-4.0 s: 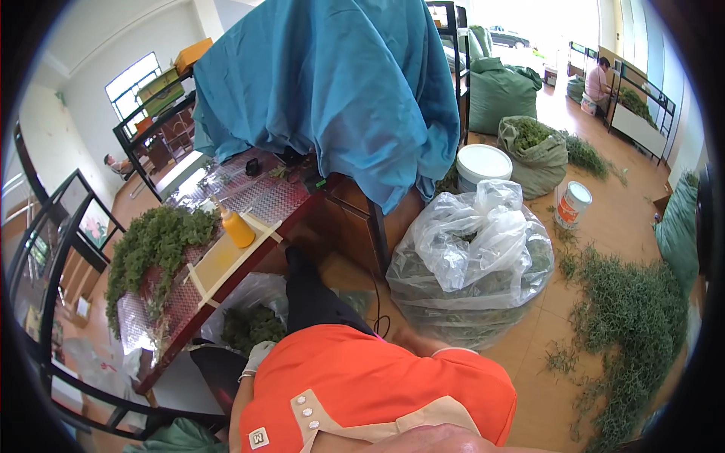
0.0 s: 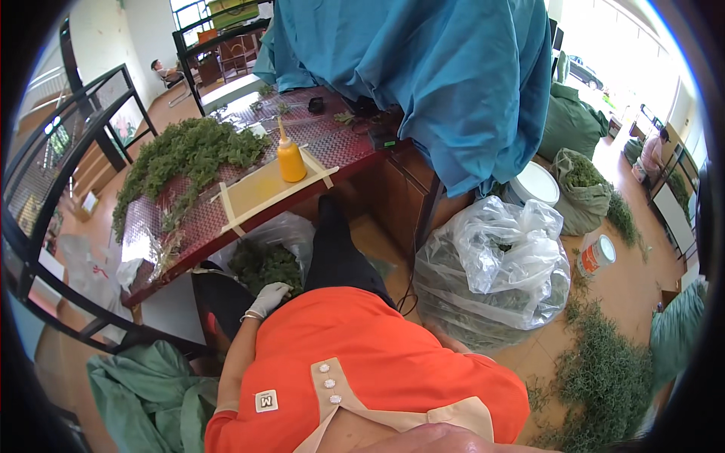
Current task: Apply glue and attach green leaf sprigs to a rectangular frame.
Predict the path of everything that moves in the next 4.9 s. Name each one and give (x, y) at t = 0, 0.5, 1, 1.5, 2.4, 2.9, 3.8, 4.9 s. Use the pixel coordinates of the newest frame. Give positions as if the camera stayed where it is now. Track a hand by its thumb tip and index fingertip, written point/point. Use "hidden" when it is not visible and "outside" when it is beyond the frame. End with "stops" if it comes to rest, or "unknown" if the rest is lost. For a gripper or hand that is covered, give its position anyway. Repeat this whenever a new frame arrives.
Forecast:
right hand: (459, 355)/(475, 365) (425, 305)/(432, 306) (404, 244)/(401, 252) (402, 211)/(413, 205) (396, 148)/(378, 153) (360, 156)/(362, 163) (364, 160)/(366, 167) (380, 155)/(376, 160)

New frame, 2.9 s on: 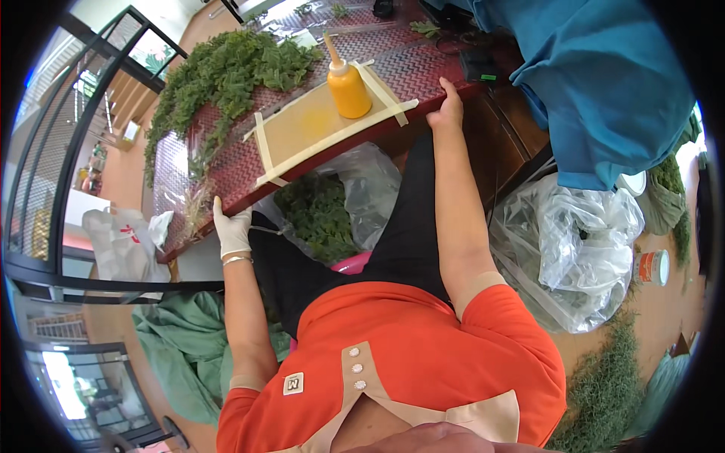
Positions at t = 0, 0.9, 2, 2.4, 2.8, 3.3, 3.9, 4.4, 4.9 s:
left hand: (216, 196)/(222, 190) (223, 200)/(229, 190) (254, 209)/(267, 196) (326, 217)/(344, 215) (283, 206)/(302, 196) (297, 191)/(320, 181) (318, 210)/(339, 205) (347, 205)/(366, 201) (352, 205)/(366, 206)
right hand: (442, 79)/(442, 85) (447, 85)/(447, 92) (465, 80)/(459, 83) (444, 119)/(435, 122) (476, 81)/(459, 85) (473, 81)/(469, 83) (487, 104)/(482, 104) (477, 119)/(478, 116) (564, 120)/(536, 87)

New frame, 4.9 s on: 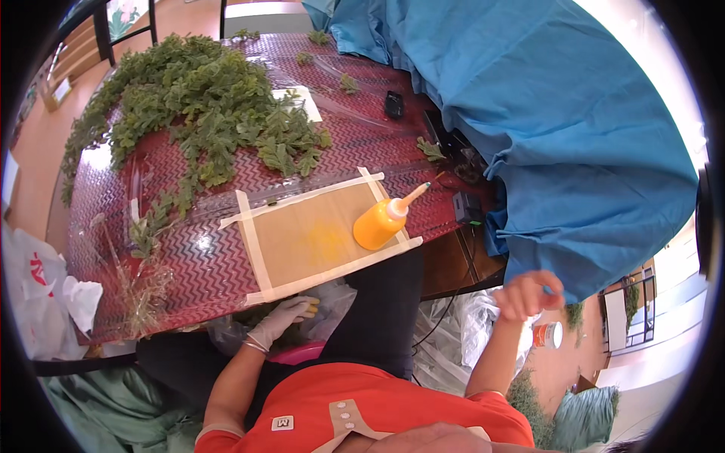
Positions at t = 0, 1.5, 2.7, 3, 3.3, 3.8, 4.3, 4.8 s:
small green leaf sprig: hidden (336, 305) (302, 240) (302, 240) (302, 240) (302, 240) (308, 230) (319, 231)
left hand: (305, 301)/(316, 302) (335, 309)/(340, 286) (280, 289)/(272, 252) unknown
right hand: (549, 308)/(543, 288) (332, 311)/(330, 303) (373, 279)/(371, 270) (377, 276)/(376, 266) (381, 279)/(380, 269) (389, 241)/(420, 208) (361, 226)/(396, 185) (360, 226)/(396, 189)

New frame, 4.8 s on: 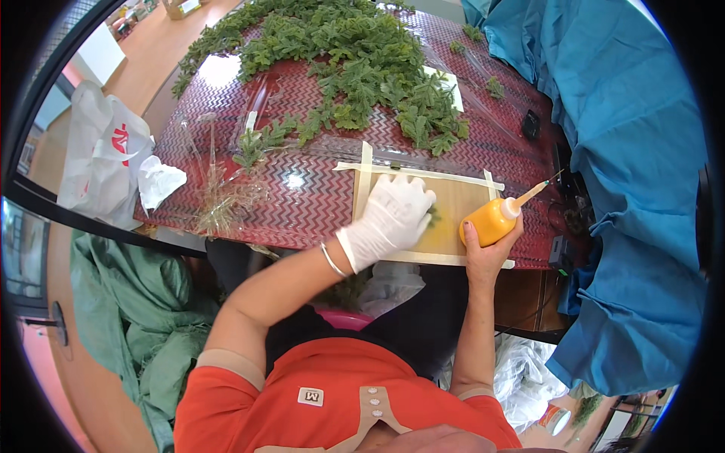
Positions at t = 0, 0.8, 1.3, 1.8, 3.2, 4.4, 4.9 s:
yellow squeeze bottle with long nozzle: (491, 221) (491, 220) (498, 244) (486, 254) (478, 242) stops
small green leaf sprig: (431, 213) (415, 207) (414, 203) (416, 199) stops
left hand: (418, 218)/(423, 195) (390, 239)/(403, 206) (399, 242)/(406, 207) (405, 237)/(411, 204) stops
right hand: (467, 226)/(513, 207) (466, 227)/(510, 205) (481, 255)/(514, 219) (466, 269)/(499, 227) (484, 269)/(484, 221) (486, 266)/(487, 221) (490, 268)/(489, 223)

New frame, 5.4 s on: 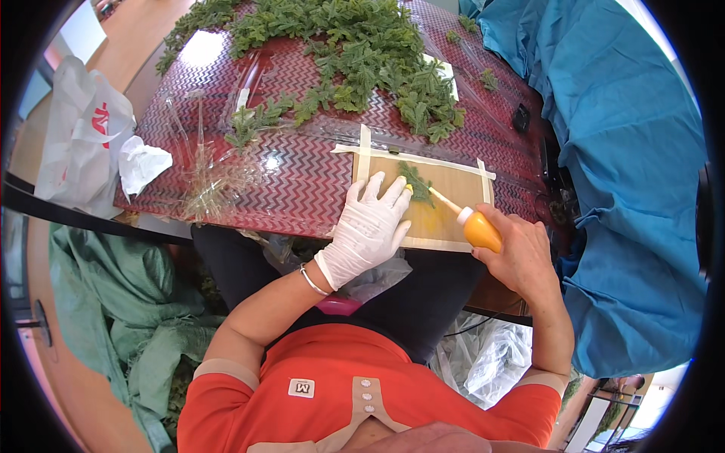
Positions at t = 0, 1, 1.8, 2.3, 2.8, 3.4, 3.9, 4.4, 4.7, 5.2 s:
yellow squeeze bottle with long nozzle: (480, 230) (481, 236) (487, 251) (488, 258) (487, 262) (499, 275) (486, 213) (486, 207) stops
small green leaf sprig: (417, 183) hidden hidden hidden hidden (411, 188) (424, 205) hidden hidden hidden
right hand: (484, 253)/(482, 210) (486, 259)/(486, 216) (491, 268)/(491, 229) (492, 280)/(493, 238) (490, 282)/(493, 241) (491, 296)/(503, 252) (470, 224)/(498, 191) (476, 211)/(497, 189) (478, 212)/(501, 191) (478, 212)/(503, 191)

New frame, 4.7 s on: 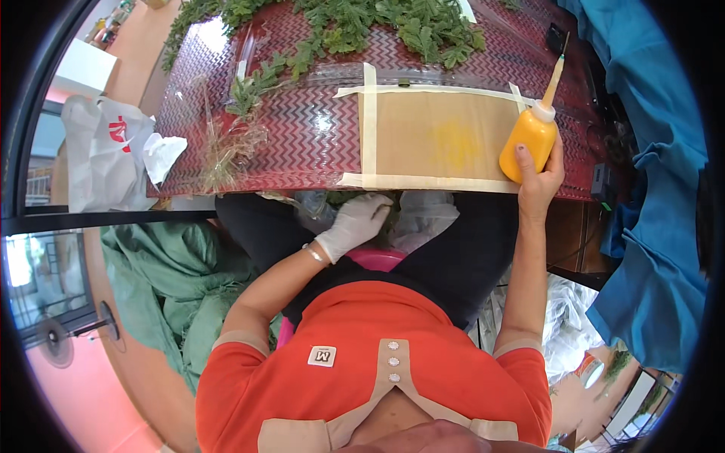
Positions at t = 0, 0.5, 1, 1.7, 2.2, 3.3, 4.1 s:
left hand: (387, 210)/(387, 195) (425, 215)/(433, 202) (377, 218)/(393, 204) (369, 231)/(366, 227) (346, 224)/(343, 223) (416, 233)/(408, 231) (442, 242)/(436, 246)

